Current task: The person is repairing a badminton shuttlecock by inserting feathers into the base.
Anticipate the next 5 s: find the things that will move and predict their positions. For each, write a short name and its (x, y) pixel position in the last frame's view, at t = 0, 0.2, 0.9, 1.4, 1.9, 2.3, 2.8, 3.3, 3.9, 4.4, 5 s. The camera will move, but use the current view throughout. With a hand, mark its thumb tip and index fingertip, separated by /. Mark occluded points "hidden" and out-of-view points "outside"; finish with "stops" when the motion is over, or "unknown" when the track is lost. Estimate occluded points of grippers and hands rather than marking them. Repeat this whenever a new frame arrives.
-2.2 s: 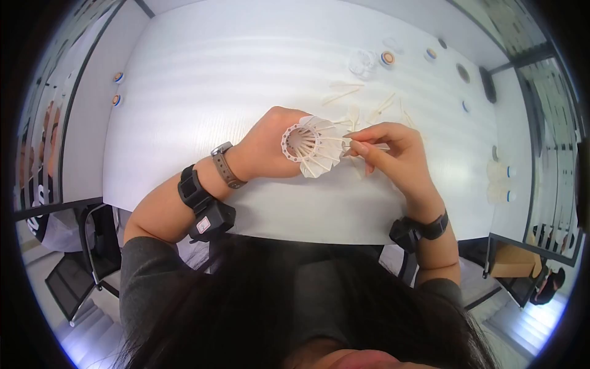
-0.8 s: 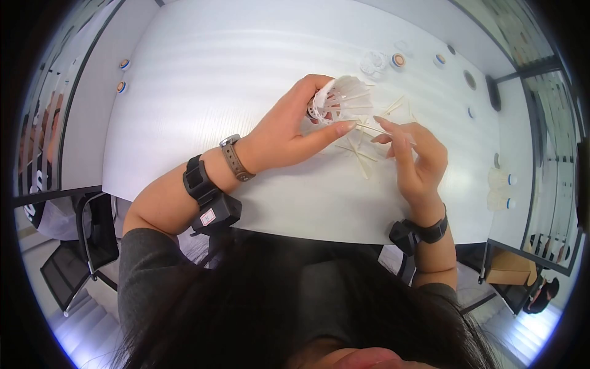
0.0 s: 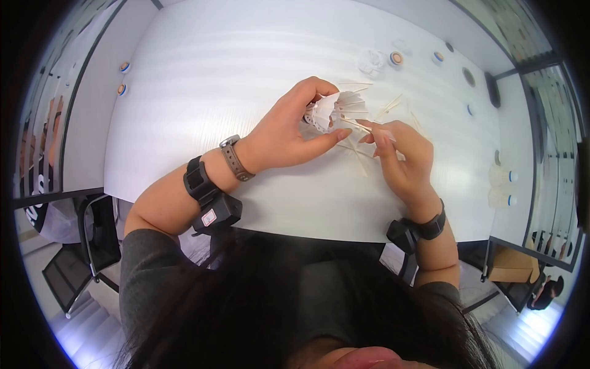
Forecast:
white feather shuttlecock skirt: (334, 111) (335, 115) (340, 123) (340, 130) (341, 131) (342, 131) (345, 137) (349, 132) (350, 122) (350, 123) (350, 135)
white feather: (372, 131) (374, 135) (361, 136) (358, 144) (358, 144) (359, 142) hidden hidden hidden hidden hidden
left hand: (342, 138)/(338, 101) (342, 138)/(340, 105) (341, 145)/(347, 107) (341, 157)/(347, 113) (337, 155)/(350, 115) (338, 148)/(351, 116) (343, 152)/(358, 122) (345, 151)/(351, 114) (350, 147)/(358, 96) (350, 148)/(358, 96) (339, 155)/(361, 105)
right hand: (374, 134)/(365, 126) (369, 133)/(365, 135) (359, 137)/(355, 147) (355, 148)/(377, 169) (357, 147)/(371, 166) (355, 144)/(367, 163) (352, 146)/(369, 164) (356, 142)/(371, 159) (370, 131)/(368, 128) (369, 134)/(370, 125) (359, 142)/(371, 150)

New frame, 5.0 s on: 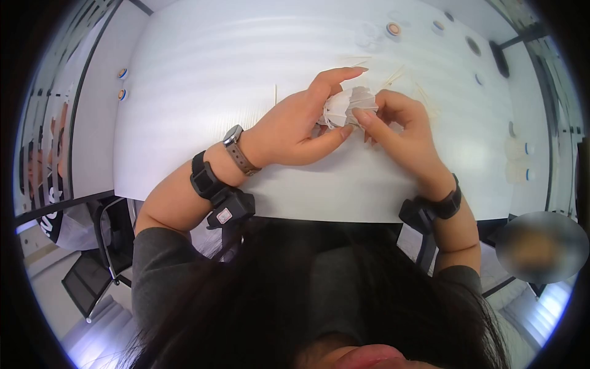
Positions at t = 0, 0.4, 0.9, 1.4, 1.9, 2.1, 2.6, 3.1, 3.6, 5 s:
white feather shuttlecock skirt: (348, 108) (344, 109) (339, 103) (345, 112) (345, 116) (345, 118) (343, 115) (360, 138) (357, 151) (341, 118)
left hand: (339, 130)/(356, 76) (330, 127)/(352, 74) (328, 122)/(339, 68) (324, 126)/(341, 84) (322, 131)/(346, 87) (320, 132)/(348, 86) (315, 131)/(342, 87) (339, 129)/(371, 114) (344, 137)/(377, 137) (330, 111)/(379, 90)
right hand: (359, 115)/(373, 123) (360, 112)/(371, 127) (371, 108)/(385, 123) (361, 116)/(374, 129) (350, 125)/(359, 130) (354, 120)/(363, 130) (384, 109)/(384, 119) (434, 77)/(422, 85) (432, 82)/(421, 91) (353, 127)/(371, 135)

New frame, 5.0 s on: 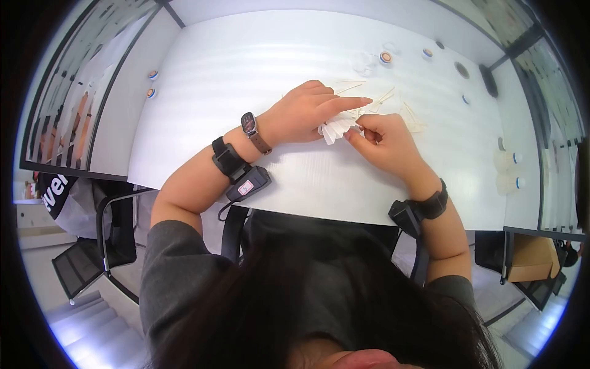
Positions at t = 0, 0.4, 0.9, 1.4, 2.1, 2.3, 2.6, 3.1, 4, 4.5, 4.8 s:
left hand: (330, 124)/(369, 103) (328, 118)/(356, 100) (337, 127)/(351, 114) (342, 140)/(341, 117) unknown

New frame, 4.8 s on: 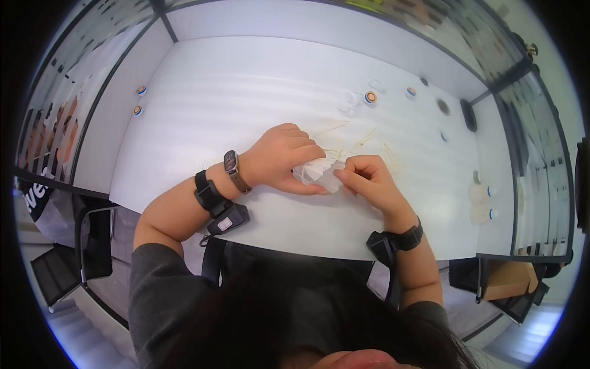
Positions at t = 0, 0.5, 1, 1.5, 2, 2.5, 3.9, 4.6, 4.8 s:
white feather shuttlecock skirt: (320, 172) (319, 171) (321, 154) (320, 151) (319, 142) (313, 136) (306, 132) stops
left hand: (321, 188)/(318, 160) (322, 188)/(319, 157) (324, 174)/(318, 139) (324, 172)/(318, 138) (323, 156)/(317, 129) (314, 151)/(321, 129) (320, 146)/(313, 139) stops
right hand: (337, 173)/(346, 189) (361, 141)/(362, 148) (338, 169)/(335, 156) (344, 161)/(340, 152) (357, 144)/(354, 133) (378, 139)/(360, 137) (382, 135)/(378, 135) (388, 155)/(402, 117) (383, 158)/(394, 119)

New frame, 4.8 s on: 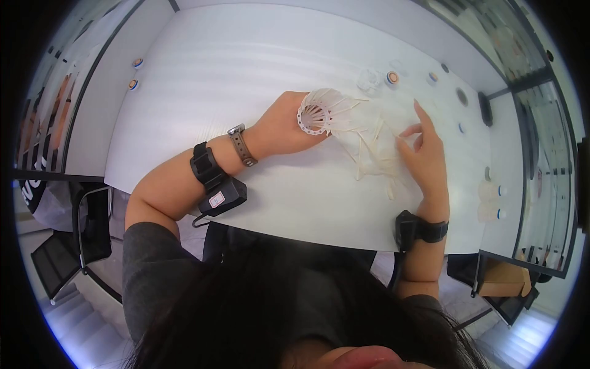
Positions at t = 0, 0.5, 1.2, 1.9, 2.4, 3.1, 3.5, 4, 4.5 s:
white feather shuttlecock skirt: (324, 112) (326, 116) (329, 117) (320, 97) (334, 142) (337, 112) (341, 122) (341, 129) (339, 129)
white feather: hidden (378, 139) (382, 127) (372, 122) (369, 138) (384, 133) (380, 141) (377, 140) (369, 148)
left hand: (337, 128)/(329, 119) (337, 132)/(330, 122) (333, 139)/(340, 122) (339, 122)/(332, 113) (330, 149)/(334, 135) (339, 140)/(344, 108) (342, 148)/(348, 115) stops
right hand: (402, 144)/(416, 104) (388, 145)/(386, 124) (399, 125)/(398, 116) (388, 128)/(386, 118) (361, 155)/(361, 144) (384, 136)/(384, 133) (377, 145)/(378, 138) (376, 143)/(378, 138) (373, 154)/(372, 147)

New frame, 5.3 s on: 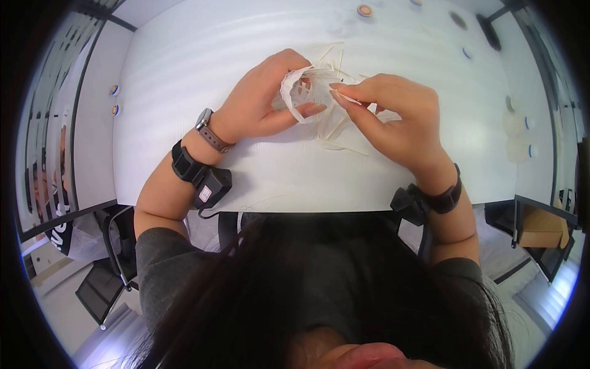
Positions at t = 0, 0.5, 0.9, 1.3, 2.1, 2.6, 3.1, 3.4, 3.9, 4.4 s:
white feather: (341, 95) (338, 93) (334, 94) (333, 93) (332, 89) (332, 88) (329, 88) (330, 88) (331, 89) hidden
left hand: (314, 109)/(314, 75) (314, 112)/(311, 76) (315, 119)/(310, 79) (315, 122)/(312, 80) (317, 123)/(313, 82) (318, 124)/(318, 80) (317, 126)/(317, 81) (317, 127)/(317, 82) (316, 116)/(316, 77) (318, 118)/(323, 75)
right hand: (345, 99)/(342, 95) (348, 99)/(353, 99) (340, 102)/(344, 104) (336, 101)/(341, 104) (337, 100)/(337, 102) (336, 98)/(335, 100) (334, 98)/(334, 100) (335, 100)/(335, 102) (327, 100)/(331, 98) (325, 95)/(326, 99)

